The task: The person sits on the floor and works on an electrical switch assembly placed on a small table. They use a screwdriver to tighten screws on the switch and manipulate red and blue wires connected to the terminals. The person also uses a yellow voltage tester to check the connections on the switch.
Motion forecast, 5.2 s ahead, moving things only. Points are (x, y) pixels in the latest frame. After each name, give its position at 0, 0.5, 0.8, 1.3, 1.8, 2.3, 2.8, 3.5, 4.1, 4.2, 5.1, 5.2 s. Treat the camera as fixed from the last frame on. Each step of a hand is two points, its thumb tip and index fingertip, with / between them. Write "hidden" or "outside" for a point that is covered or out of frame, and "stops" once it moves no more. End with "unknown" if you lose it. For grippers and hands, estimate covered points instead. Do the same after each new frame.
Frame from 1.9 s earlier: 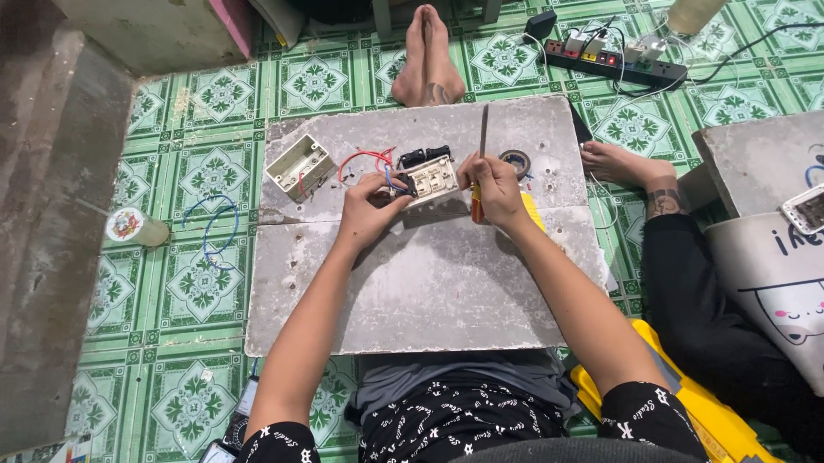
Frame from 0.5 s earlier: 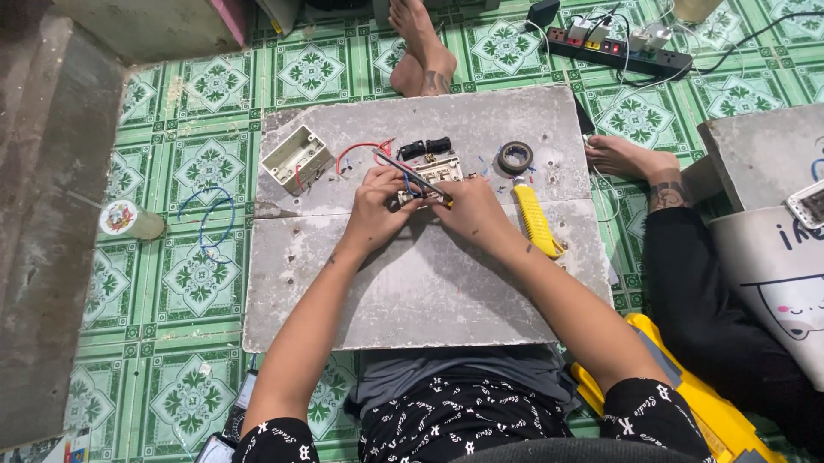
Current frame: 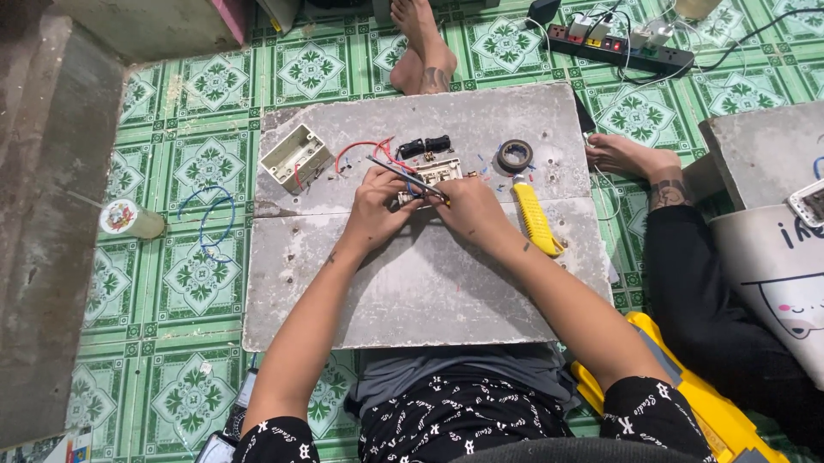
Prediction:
yellow and red screwdriver: (431, 190) (432, 191) (432, 193) (436, 188) (433, 192) (432, 195) (432, 195) (434, 193) (433, 194) (433, 194) (442, 185) (446, 178)
right hand: (437, 201)/(439, 201) (435, 206)/(439, 202) (433, 205)/(435, 196) (434, 201)/(437, 189) (435, 205)/(442, 195) (436, 207)/(435, 194) (437, 204)/(433, 193) (438, 205)/(436, 192) (437, 205)/(435, 192) (437, 205)/(435, 192) (444, 193)/(439, 181) (442, 186)/(445, 175)

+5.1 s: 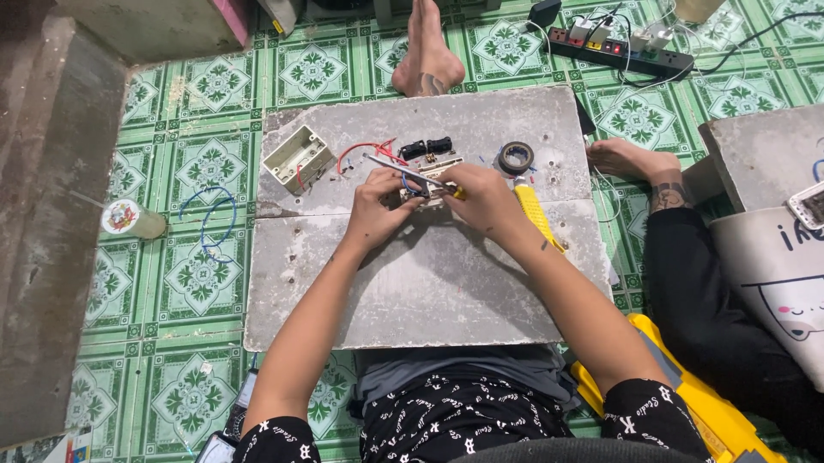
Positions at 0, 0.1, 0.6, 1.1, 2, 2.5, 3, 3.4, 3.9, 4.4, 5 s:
yellow and red screwdriver: (443, 185) (448, 179) (515, 117) (523, 89) (524, 130) (492, 151) (484, 153) (473, 148) (469, 142) (467, 137) (455, 137)
white switch assembly with wires: (430, 180) (431, 180) (420, 159) (417, 158) (424, 184) (427, 184) (423, 181) (419, 179) stops
left hand: (421, 201)/(418, 187) (419, 198)/(417, 185) (403, 183)/(394, 174) (398, 181)/(389, 172) (405, 199)/(395, 190) (405, 204)/(396, 195) (402, 201)/(393, 192) (400, 199)/(391, 192) stops
right hand: (445, 194)/(440, 182) (444, 186)/(446, 176) (506, 133)/(496, 106) (533, 122)/(526, 71) (543, 119)/(586, 87) (510, 140)/(535, 110) (493, 142)/(528, 112) (480, 137)/(513, 111) (473, 132)/(506, 103) (472, 127)/(507, 98) (480, 119)/(488, 85)

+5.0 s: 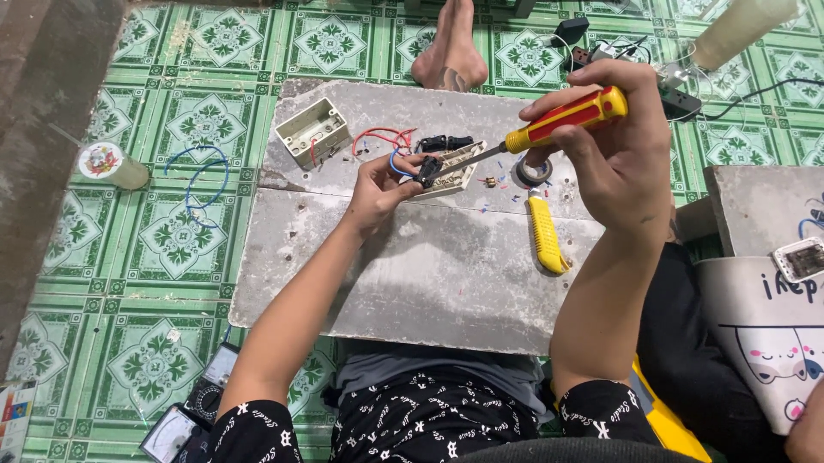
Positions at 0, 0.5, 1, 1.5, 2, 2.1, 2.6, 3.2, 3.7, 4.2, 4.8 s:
yellow and red screwdriver: (528, 136) (529, 131) (524, 138) (520, 139) (514, 140) (513, 140) (513, 145) (508, 141) (511, 138) (514, 138) (524, 132)
right hand: (562, 122)/(576, 88) (552, 124)/(582, 84) (531, 135)/(582, 92) (521, 140)/(573, 96) (509, 155)/(560, 95) (516, 148)/(554, 93) (520, 150)/(557, 103) (523, 144)/(545, 81) (539, 133)/(559, 56) (523, 139)/(555, 71) (525, 131)/(585, 76)

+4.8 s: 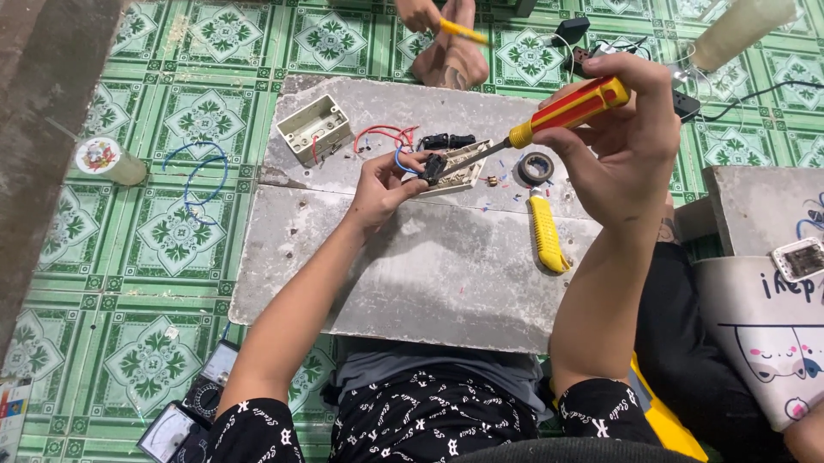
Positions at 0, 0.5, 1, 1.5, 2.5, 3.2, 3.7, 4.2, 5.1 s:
yellow and red screwdriver: (530, 130) (534, 124) (536, 124) (528, 123) (517, 124) (514, 128) (567, 102) (620, 106) (543, 132)
right hand: (531, 129)/(593, 74) (530, 116)/(598, 72) (533, 116)/(601, 68) (525, 111)/(590, 66) (565, 109)/(594, 35) (553, 109)/(571, 52) (627, 95)/(667, 39) (695, 100)/(754, 75) (588, 126)/(624, 80)

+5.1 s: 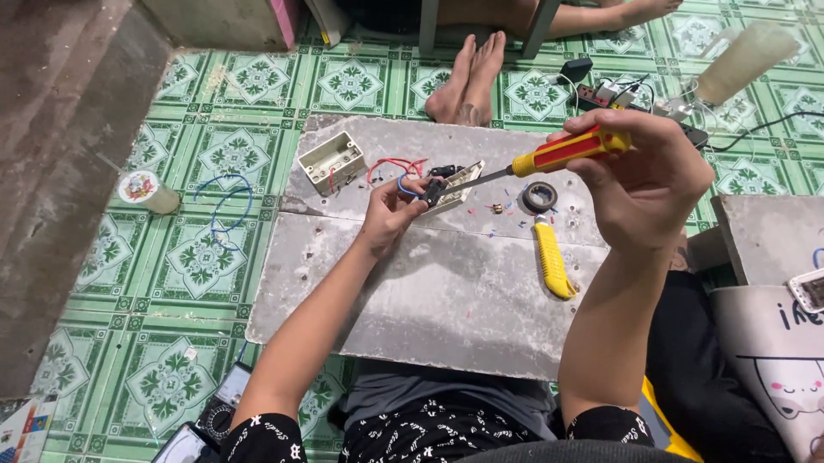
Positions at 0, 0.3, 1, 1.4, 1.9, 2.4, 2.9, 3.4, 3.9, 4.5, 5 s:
yellow and red screwdriver: (532, 162) (530, 162) (519, 200) (515, 214) (517, 220) (533, 210) (507, 198) (490, 192) (530, 170) (541, 202) (532, 189)
white switch assembly with wires: (449, 189) (452, 191) (472, 214) (463, 229) (474, 237) (474, 226) (450, 201) (438, 189) (451, 182) (455, 186) (449, 191)
left hand: (428, 204)/(421, 196) (428, 207)/(422, 197) (445, 223)/(443, 215) (449, 230)/(447, 217) (452, 241)/(452, 224) (450, 229)/(449, 215) (447, 211)/(443, 192) (437, 197)/(432, 182) (431, 194)/(429, 181) (430, 201)/(429, 189) (426, 201)/(424, 191)
right hand: (571, 157)/(600, 117) (563, 151)/(599, 112) (538, 164)/(510, 149) (454, 208)/(446, 189) (452, 213)/(439, 204) (467, 206)/(469, 202) (451, 199)/(458, 190) (441, 190)/(436, 175) (499, 157)/(488, 137) (555, 181)/(578, 187) (557, 162)/(579, 172)

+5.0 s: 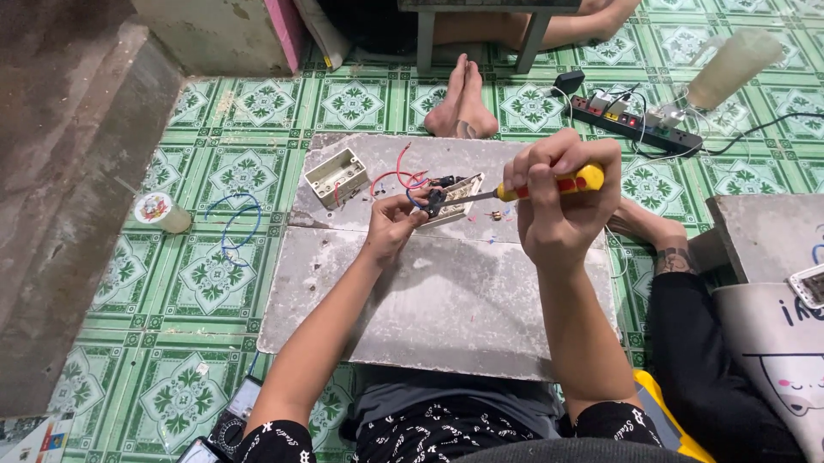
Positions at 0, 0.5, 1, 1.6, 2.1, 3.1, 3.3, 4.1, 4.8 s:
yellow and red screwdriver: (519, 190) (525, 179) (518, 173) (520, 172) (516, 169) (499, 160) (497, 157) stops
right hand: (540, 165)/(561, 174) (564, 132)/(584, 141) (549, 126)/(573, 135) (548, 125)/(575, 132) (543, 139)/(578, 127) (512, 144)/(534, 108) (507, 148)/(532, 95) (508, 148)/(536, 95) (523, 142)/(546, 81)

